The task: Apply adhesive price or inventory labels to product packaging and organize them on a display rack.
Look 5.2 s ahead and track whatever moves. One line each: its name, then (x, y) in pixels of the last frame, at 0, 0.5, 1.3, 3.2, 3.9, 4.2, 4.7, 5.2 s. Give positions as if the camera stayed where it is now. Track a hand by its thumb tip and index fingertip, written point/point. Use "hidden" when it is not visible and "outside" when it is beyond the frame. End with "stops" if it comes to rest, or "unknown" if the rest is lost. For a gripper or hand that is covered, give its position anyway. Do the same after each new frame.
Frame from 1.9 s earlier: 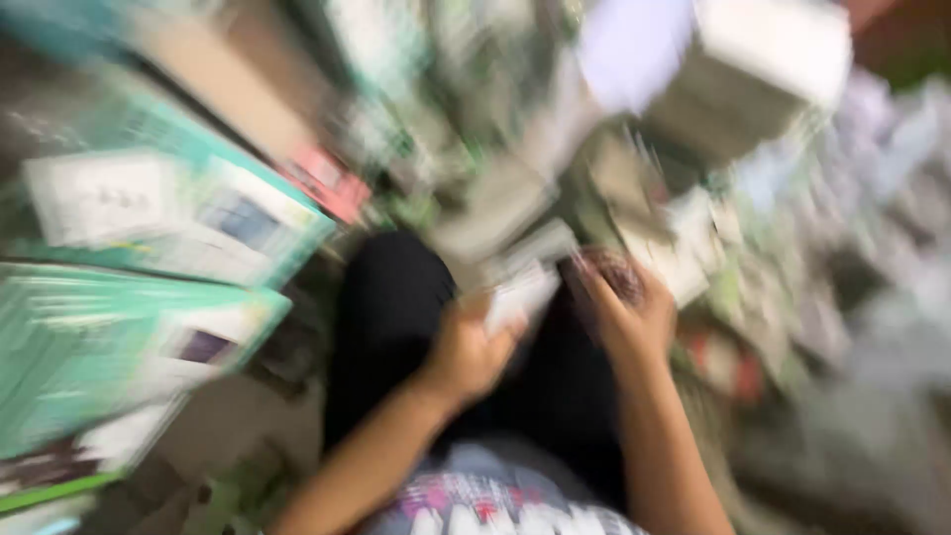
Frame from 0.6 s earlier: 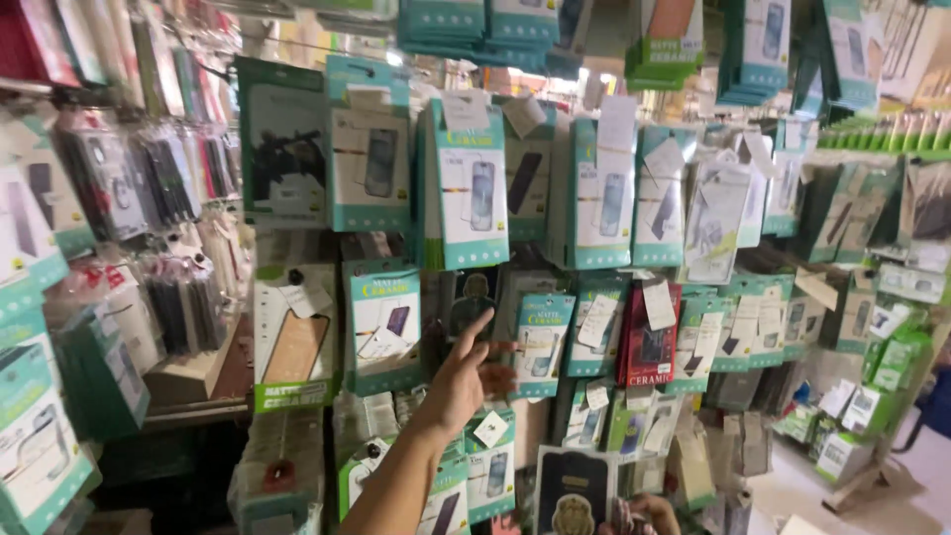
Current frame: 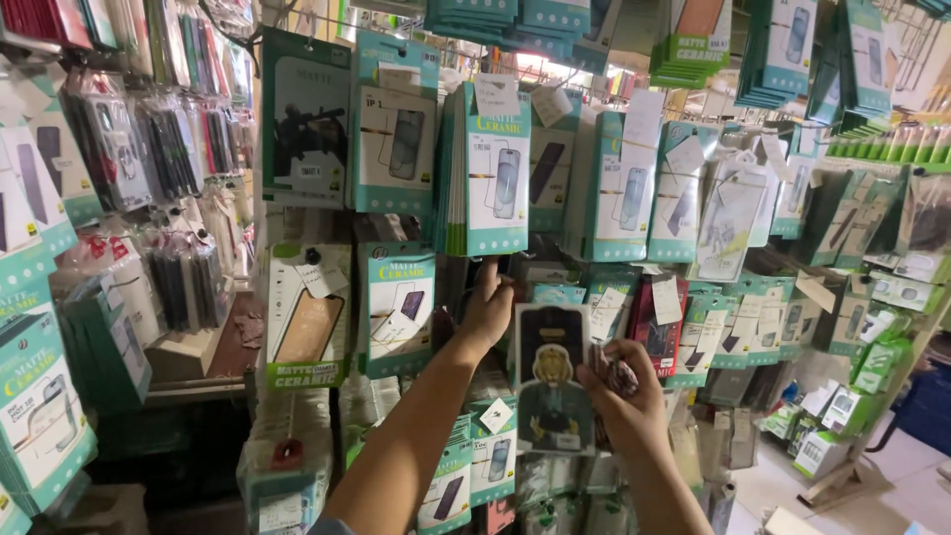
packaged phone case with cartoon figure: (553, 377) (525, 334) (503, 309) hidden hidden hidden hidden hidden
packaged phone case with cartoon figure and white back: hidden hidden hidden (709, 473) (699, 467) (669, 463) (592, 515) (601, 526)
red and white checkered cloth: (612, 372) (575, 335) (574, 363) (750, 525) (746, 517) (746, 512) outside (612, 534)
left hand: (510, 290)/(502, 252) (497, 277)/(503, 262) (505, 275)/(490, 268) unknown
right hand: (584, 378)/(603, 357) (542, 325)/(561, 313) (548, 364)/(559, 349) (738, 514)/(757, 493) (736, 509)/(751, 484) (739, 502)/(750, 488) outside outside/(617, 526)

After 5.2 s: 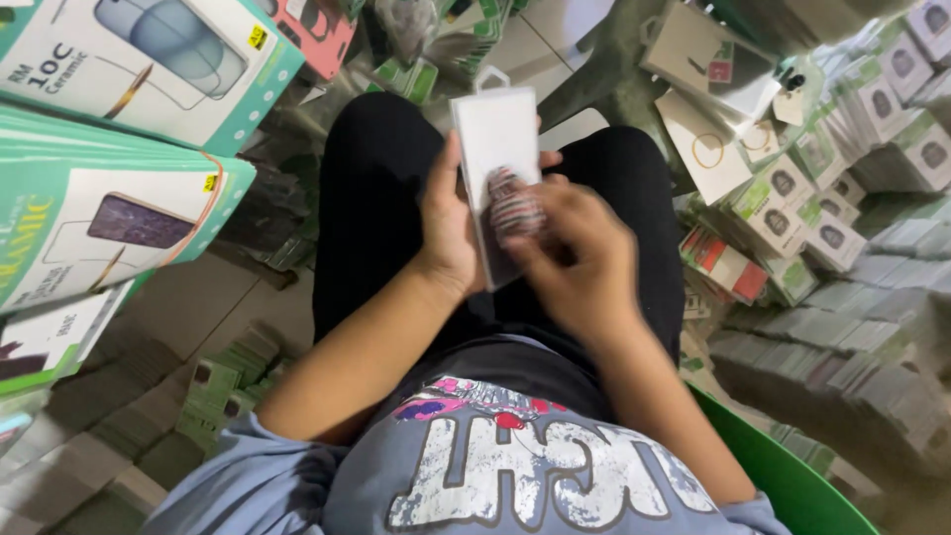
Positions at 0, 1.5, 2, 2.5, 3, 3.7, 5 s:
packaged phone case with cartoon figure and white back: (501, 178) (514, 236) (507, 198) (476, 166) (521, 181) (541, 193) (529, 183)
red and white checkered cloth: (516, 208) (540, 204) (488, 231) (556, 229) (540, 191) (541, 192) (631, 185)
left hand: (426, 124)/(524, 119) (457, 159)/(537, 177) (470, 155)/(497, 172) (479, 163)/(481, 149) (484, 154)/(528, 160) (514, 195)/(552, 190) (533, 214)/(536, 174)
right hand: (508, 237)/(527, 193) (526, 222)/(536, 206) (471, 246)/(499, 224) (521, 239)/(551, 203) (515, 205)/(531, 198) (549, 199)/(563, 209) (587, 183)/(610, 167)

